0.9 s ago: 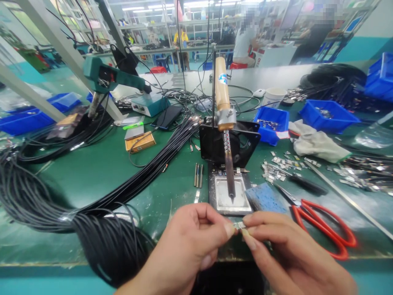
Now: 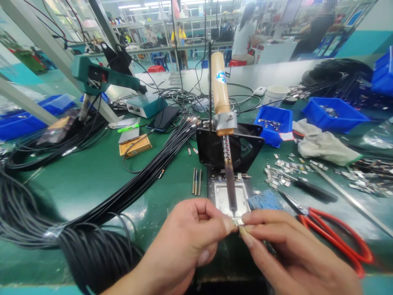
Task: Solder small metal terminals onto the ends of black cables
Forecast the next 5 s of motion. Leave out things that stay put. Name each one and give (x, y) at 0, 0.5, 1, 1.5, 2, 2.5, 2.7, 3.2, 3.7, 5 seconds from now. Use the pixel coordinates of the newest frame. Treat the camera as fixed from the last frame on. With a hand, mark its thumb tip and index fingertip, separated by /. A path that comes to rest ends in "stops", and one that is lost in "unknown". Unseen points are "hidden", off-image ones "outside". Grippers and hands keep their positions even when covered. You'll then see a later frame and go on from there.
right hand: (251, 244)/(249, 243) (250, 239)/(247, 238) (248, 237)/(244, 236) (248, 235)/(247, 236) (247, 234)/(246, 235) (245, 230)/(244, 231) (248, 233)/(246, 235) (246, 233)/(246, 234) (247, 235)/(247, 237) (249, 240)/(250, 246)

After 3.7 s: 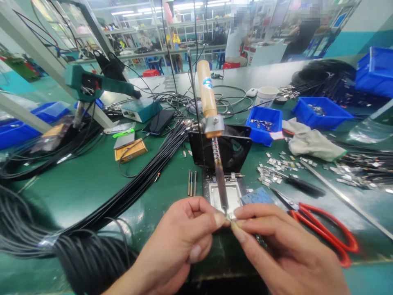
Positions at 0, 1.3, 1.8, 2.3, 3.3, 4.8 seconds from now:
small metal terminal: (231, 216) (230, 222) (235, 239) (233, 235) (230, 219) (229, 218)
black cable with stripped end: (226, 220) (226, 229) (230, 241) (228, 237) (225, 221) (225, 220)
left hand: (230, 214)/(216, 224) (229, 220)/(215, 233) (237, 237)/(224, 252) (236, 231)/(227, 246) (229, 215)/(221, 229) (227, 214)/(220, 230)
right hand: (239, 233)/(238, 234) (241, 238)/(241, 243) unknown

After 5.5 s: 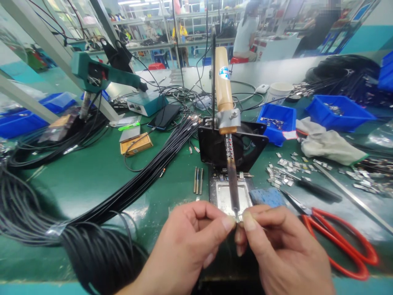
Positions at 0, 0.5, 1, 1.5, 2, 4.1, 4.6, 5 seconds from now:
left hand: (238, 213)/(229, 232) (238, 214)/(231, 233) (237, 212)/(232, 233) (241, 191)/(236, 209) (238, 214)/(232, 233) (238, 223)/(229, 237) (237, 216)/(231, 237) (238, 214)/(232, 237)

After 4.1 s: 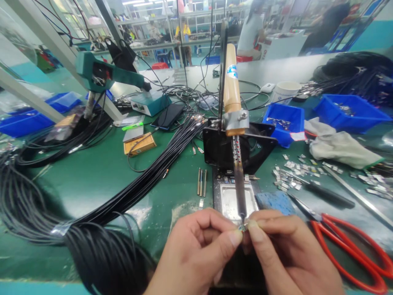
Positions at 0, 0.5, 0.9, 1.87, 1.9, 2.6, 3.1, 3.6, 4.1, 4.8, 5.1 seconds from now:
left hand: (245, 229)/(235, 242) (244, 221)/(238, 243) (246, 220)/(239, 243) (246, 221)/(237, 240) (245, 221)/(237, 240) (244, 222)/(236, 240) (242, 220)/(236, 239) stops

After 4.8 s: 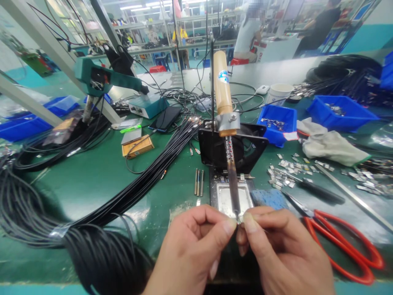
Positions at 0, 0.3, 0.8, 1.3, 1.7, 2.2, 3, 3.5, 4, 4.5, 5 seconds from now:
right hand: (246, 223)/(252, 233) (246, 224)/(251, 234) (246, 221)/(251, 233) (245, 222)/(251, 233) (252, 226)/(254, 230) (248, 240)/(250, 246) (247, 234)/(247, 241) (248, 236)/(248, 241) (247, 235)/(247, 242) (248, 223)/(250, 229) (251, 229)/(253, 234)

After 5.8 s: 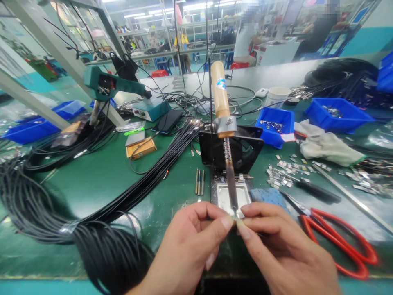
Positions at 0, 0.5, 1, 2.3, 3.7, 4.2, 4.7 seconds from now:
small metal terminal: (239, 216) (239, 215) (238, 216) (238, 216) (238, 223) (240, 251) (247, 252)
black cable with stripped end: (235, 219) (235, 218) (234, 219) (234, 218) (233, 226) (232, 253) hidden
left hand: (234, 214)/(231, 228) (233, 214)/(231, 228) (236, 213)/(234, 231) (235, 212)/(233, 228) (239, 224)/(237, 239) (239, 258)/(238, 255) (225, 263)/(251, 262)
right hand: (243, 226)/(243, 230) (245, 229)/(244, 233) (242, 218)/(244, 223) (242, 217)/(247, 227) (244, 228)/(249, 240) unknown

